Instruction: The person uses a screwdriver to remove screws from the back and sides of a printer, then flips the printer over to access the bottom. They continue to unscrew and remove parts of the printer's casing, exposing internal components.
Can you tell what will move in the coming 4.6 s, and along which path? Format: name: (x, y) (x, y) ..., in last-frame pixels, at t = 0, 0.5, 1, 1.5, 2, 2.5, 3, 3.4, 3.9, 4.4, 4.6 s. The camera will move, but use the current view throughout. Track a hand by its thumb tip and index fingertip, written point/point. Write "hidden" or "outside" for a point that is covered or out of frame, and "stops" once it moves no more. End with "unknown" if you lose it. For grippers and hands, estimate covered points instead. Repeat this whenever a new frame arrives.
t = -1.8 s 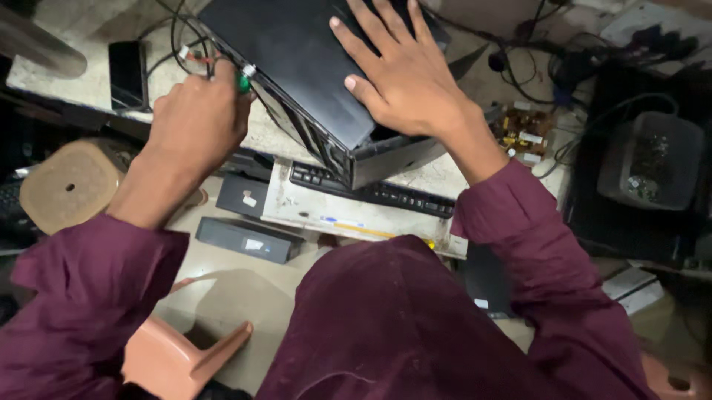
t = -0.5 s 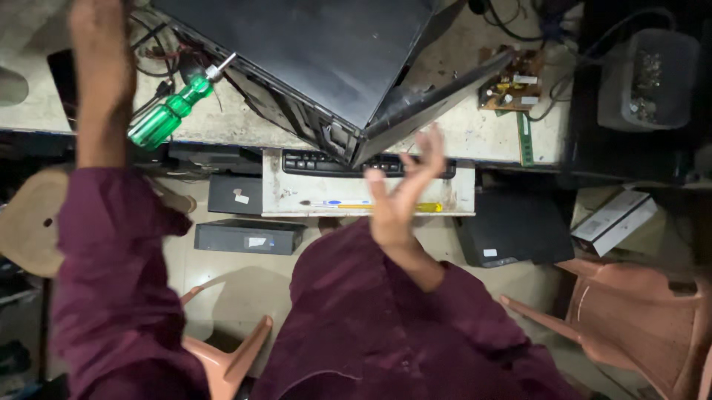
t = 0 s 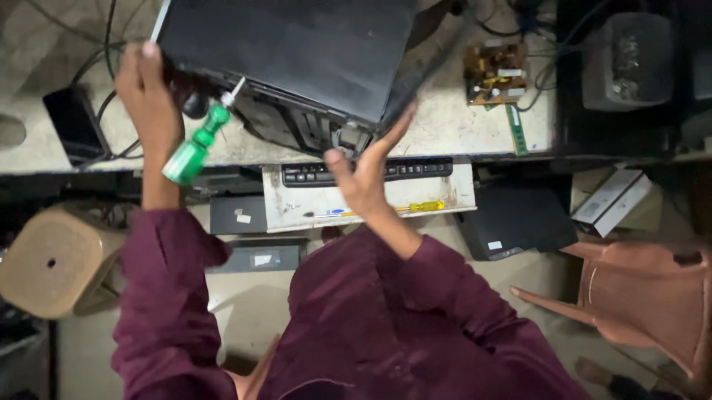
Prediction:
black printer: (295, 61) (329, 38) (331, 43) (337, 35) (334, 17) (327, 17) (329, 37) (338, 53) stops
long thin green-handled screwdriver: hidden hidden hidden hidden hidden hidden (484, 205) (580, 218) (469, 220) (495, 185) (504, 176)
left hand: (146, 39)/(162, 65) (382, 140)/(349, 107) (380, 142)/(372, 124) (352, 105)/(362, 116) (350, 100)/(358, 112) (346, 103)/(353, 116) (354, 103)/(363, 117) (408, 208)/(408, 204) (426, 176)/(436, 199) (442, 131)/(460, 153) (445, 125)/(466, 147)
right hand: (337, 150)/(410, 110) outside (500, 116)/(512, 98) outside outside (653, 337)/(661, 324) (478, 226)/(473, 203) (575, 211)/(585, 203) (500, 254)/(519, 252) (535, 237)/(549, 218) (547, 226)/(563, 206)

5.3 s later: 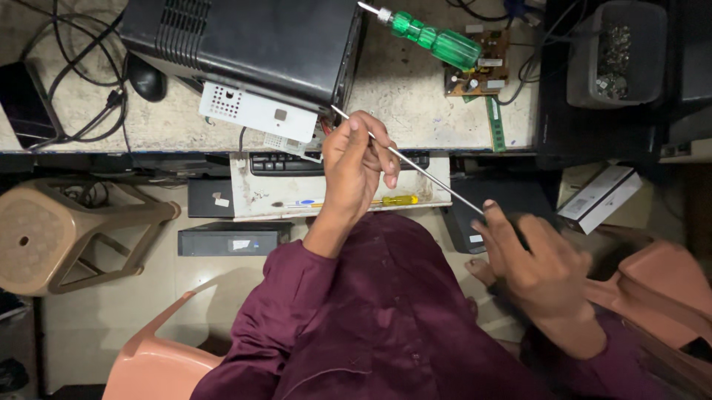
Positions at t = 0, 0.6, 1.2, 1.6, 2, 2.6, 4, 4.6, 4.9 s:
black printer: (247, 50) (247, 75) (256, 61) (254, 63) (256, 63) (255, 53) (269, 61) (279, 63) (267, 65)
long thin green-handled screwdriver: (425, 173) (433, 129) (402, 51) (435, 141) (420, 154) (411, 136) (331, 122) (430, 130) (432, 113)
left hand: (351, 119)/(381, 142) (259, 128)/(284, 127) (257, 128)/(286, 127) (260, 126)/(285, 125) (257, 125)/(284, 124) (265, 123)/(291, 134) (264, 120)/(290, 133) (268, 117)/(294, 126) (284, 124)/(274, 119)
right hand: (478, 226)/(488, 204) (503, 121)/(515, 111) (489, 28)/(513, 19) (503, 178)/(501, 181) (481, 184)/(486, 181) (456, 154)/(466, 154) (321, 132)/(323, 131) (481, 156)/(503, 164) (492, 130)/(519, 128)

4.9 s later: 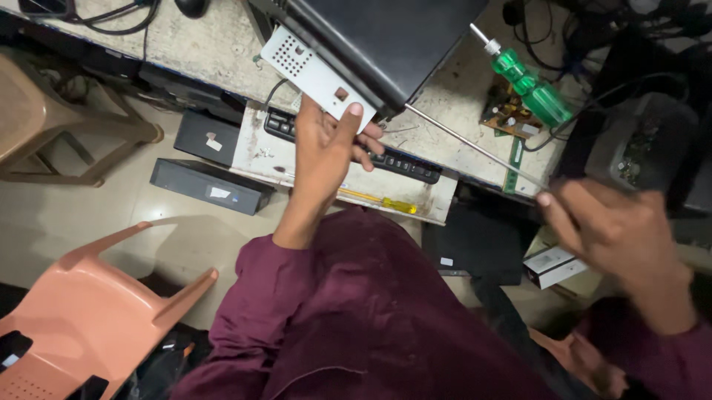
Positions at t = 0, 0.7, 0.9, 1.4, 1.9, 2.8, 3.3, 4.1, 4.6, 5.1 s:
black printer: (373, 40) (393, 39) (385, 44) (374, 65) (366, 64) (371, 60) (370, 57) (367, 54) (355, 50) (355, 49)
long thin green-handled screwdriver: (495, 159) (505, 150) (494, 172) (443, 206) (444, 197) (430, 208) (435, 213) (435, 190) (455, 169) (421, 177)
right hand: (545, 201)/(571, 210) (564, 195)/(578, 191) (545, 239)/(559, 230) (468, 267)/(479, 258) (460, 269)/(477, 258) (445, 285)/(452, 262) (446, 286)/(454, 264) (452, 242)/(456, 221) (475, 209)/(485, 200) (424, 230)/(433, 207)

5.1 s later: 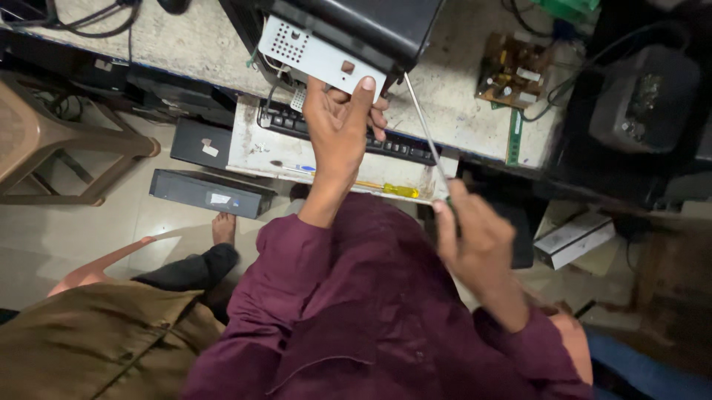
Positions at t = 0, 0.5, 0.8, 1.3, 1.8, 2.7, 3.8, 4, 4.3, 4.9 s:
black printer: (350, 29) (341, 22) (344, 21) (338, 16) outside outside outside outside (329, 16) (345, 63)
long thin green-handled screwdriver: (433, 148) (437, 146) (439, 169) (502, 95) (581, 61) (428, 139) (276, 108) (234, 148) (206, 176) (389, 159)
left hand: (369, 77)/(354, 65) (371, 82)/(358, 72) (364, 91)/(355, 73) (266, 54)/(188, 0) (281, 44)/outside (275, 54)/outside (313, 123)/(316, 111) (292, 140)/(294, 140) (249, 134)/(247, 134) (254, 132)/(241, 130)
right hand: (442, 201)/(449, 176) (458, 195)/(462, 187) (444, 198)/(448, 197) (426, 110)/(426, 100) (565, 31)/(550, 14) (404, 151)/(398, 168) (308, 92)/(320, 98) (252, 137)/(273, 145) (268, 157)/(280, 167) (439, 158)/(446, 186)

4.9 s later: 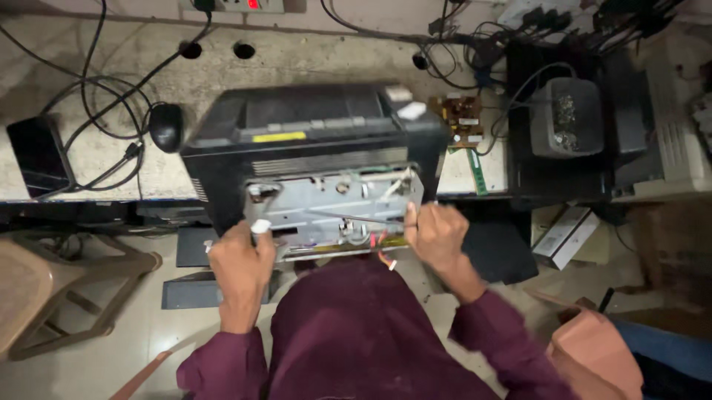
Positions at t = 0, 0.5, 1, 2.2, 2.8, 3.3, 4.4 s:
black printer: (317, 161) (334, 171) (333, 169) (332, 178) (334, 202) (341, 210) (325, 156)
long thin green-handled screwdriver: (373, 219) (386, 174) (379, 214) (383, 255) (381, 272) (390, 277) (397, 217)
black plastic paper tray: (320, 89) (327, 95) (321, 93) (312, 88) (317, 96) (292, 94) (145, 91)
left hand: (263, 231)/(253, 233) (274, 201)/(263, 211) (283, 244)/(268, 253) (285, 258)/(275, 273) (295, 127)/(294, 86) (258, 126)/(275, 87) (193, 178)/(201, 161)
right hand: (409, 206)/(423, 226) (426, 186)/(438, 204) (419, 223)/(430, 238) (415, 255)/(425, 268) (414, 271)/(420, 274) (419, 271)/(422, 271) (421, 207)/(431, 222)

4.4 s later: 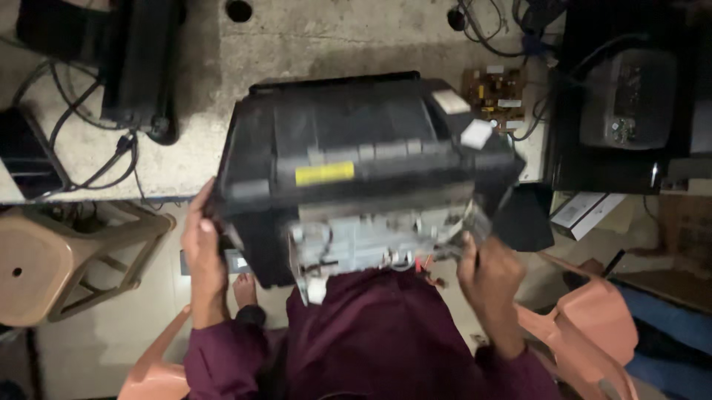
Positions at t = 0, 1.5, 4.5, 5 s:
black printer: (362, 178) (376, 146) (355, 188) (355, 188)
long thin green-handled screwdriver: (439, 244) (491, 258) (524, 236) (497, 247)
left hand: (207, 217)/(213, 181) (258, 135)/(222, 95) (465, 81)/(439, 83) unknown
right hand: (470, 237)/(479, 257) (503, 296)/(498, 282) (566, 317)/(552, 271) (525, 323)/(517, 276)

